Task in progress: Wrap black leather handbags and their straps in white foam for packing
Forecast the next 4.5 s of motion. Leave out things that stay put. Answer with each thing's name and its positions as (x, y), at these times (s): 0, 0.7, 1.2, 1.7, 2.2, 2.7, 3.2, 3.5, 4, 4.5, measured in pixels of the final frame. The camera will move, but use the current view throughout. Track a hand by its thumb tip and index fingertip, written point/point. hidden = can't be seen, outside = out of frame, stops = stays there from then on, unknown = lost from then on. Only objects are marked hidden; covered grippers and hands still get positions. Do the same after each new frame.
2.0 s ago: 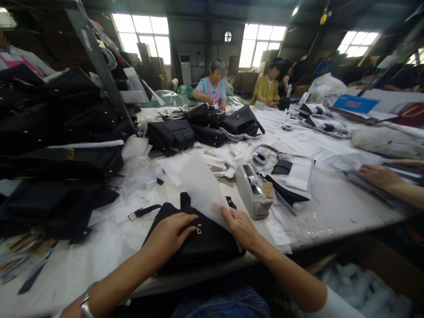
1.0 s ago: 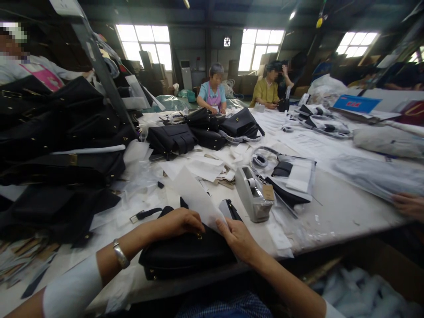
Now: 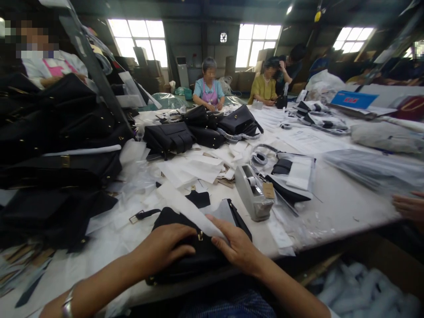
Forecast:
black leather handbag: (197, 246) (197, 239) (195, 240) (197, 235) stops
large thin white foam sheet: (191, 210) (182, 230) (180, 230) (180, 233) (189, 227) (188, 229) (190, 233) (190, 232) stops
left hand: (193, 250)/(200, 237) (169, 262)/(192, 249) (179, 281)/(188, 269) unknown
right hand: (213, 239)/(206, 218) (207, 239)/(199, 220) (202, 269)/(188, 245) (203, 266)/(190, 249) (227, 225)/(222, 204) (214, 245)/(197, 231) (215, 251)/(201, 235) (213, 250)/(200, 236) (210, 250)/(198, 234) (208, 254)/(198, 235)

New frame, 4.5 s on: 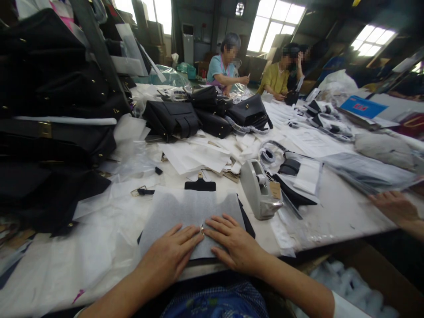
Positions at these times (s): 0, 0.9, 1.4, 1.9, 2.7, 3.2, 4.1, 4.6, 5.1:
black leather handbag: (197, 227) (197, 227) (197, 227) (197, 227) (201, 216) (201, 218) (199, 227) stops
large thin white foam sheet: (193, 223) (193, 224) (194, 214) (200, 208) (200, 205) (199, 210) (198, 225) stops
right hand: (213, 251)/(203, 231) (196, 195)/(194, 192) (218, 208)/(208, 199) (214, 205)/(211, 198) (211, 192)/(209, 193) (206, 215)/(200, 204) (205, 230)/(199, 202) (208, 243)/(203, 208) (201, 179)/(201, 173)

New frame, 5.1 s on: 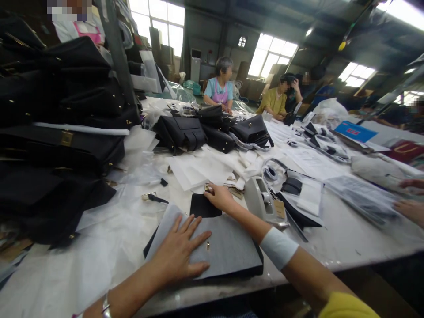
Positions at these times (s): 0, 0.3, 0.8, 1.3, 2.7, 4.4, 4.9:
left hand: (206, 267)/(212, 233) (205, 265)/(212, 233) (206, 267)/(209, 234) (204, 271)/(211, 258) (202, 269)/(209, 266) (199, 267)/(213, 253) unknown
right hand: (207, 193)/(207, 187) (210, 203)/(208, 197) (217, 243)/(205, 239) (210, 250)/(204, 244) (210, 245)/(208, 244) (236, 190)/(238, 185) (234, 169)/(236, 165)

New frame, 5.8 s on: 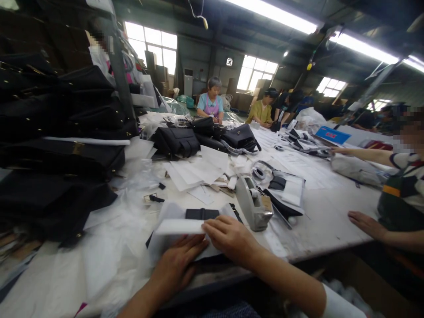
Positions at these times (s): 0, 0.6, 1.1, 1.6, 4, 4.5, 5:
rectangular white foam pad: (185, 227) (191, 237) (199, 237) (197, 240) (205, 227) (205, 227) (201, 223)
white foam tube: hidden hidden hidden hidden (142, 153) (147, 246) (221, 282)
left hand: (187, 263)/(208, 243) (190, 257)/(202, 249) (205, 262)/(212, 239) (201, 263)/(210, 240) unknown
right hand: (211, 235)/(202, 229) (220, 245)/(200, 238) (223, 251)/(203, 237) (219, 239)/(212, 243) (133, 169)/(129, 169) outside (276, 290)/(262, 278)

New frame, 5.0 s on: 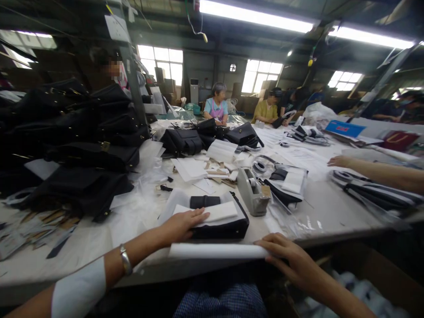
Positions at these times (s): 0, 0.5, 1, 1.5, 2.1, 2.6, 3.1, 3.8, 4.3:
black leather handbag: (211, 219) (208, 219) (207, 217) (204, 217) (206, 218) (205, 215) (198, 214) (204, 214) (204, 214)
large thin white foam sheet: (204, 210) (203, 210) (199, 212) (197, 215) (197, 215) (196, 213) (189, 213) (194, 211) (194, 211)
rectangular white foam pad: (205, 213) (205, 211) (199, 214) (200, 220) (195, 223) (195, 215) (187, 209) (188, 217) (187, 217)
white foam tube: (220, 252) (201, 239) hidden hidden hidden hidden hidden (238, 228) (238, 228)
left hand: (192, 230)/(209, 215) (198, 230)/(212, 212) (195, 231)/(210, 214) (194, 229)/(212, 217) (197, 229)/(220, 218) (203, 226)/(219, 216) (199, 225)/(211, 207) (195, 227)/(213, 216) (193, 228)/(211, 217)
right hand: (266, 254)/(254, 244) (235, 236)/(229, 229) (238, 234)/(229, 229) (235, 229)/(224, 220) (233, 230)/(224, 219) (228, 226)/(222, 217) (224, 214)/(220, 210) (288, 220)/(287, 215) (292, 215)/(289, 219)

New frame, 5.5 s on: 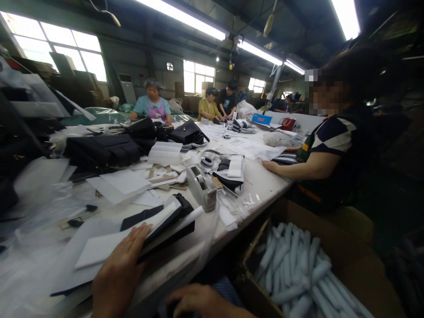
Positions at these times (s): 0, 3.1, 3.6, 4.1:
black leather handbag: (132, 237) (142, 245) stops
large thin white foam sheet: (116, 240) (129, 250) stops
rectangular white foam pad: (126, 237) hidden hidden (136, 245)
right hand: outside (164, 205)/(166, 195) (166, 206)/(159, 191) (170, 209)/(156, 202)

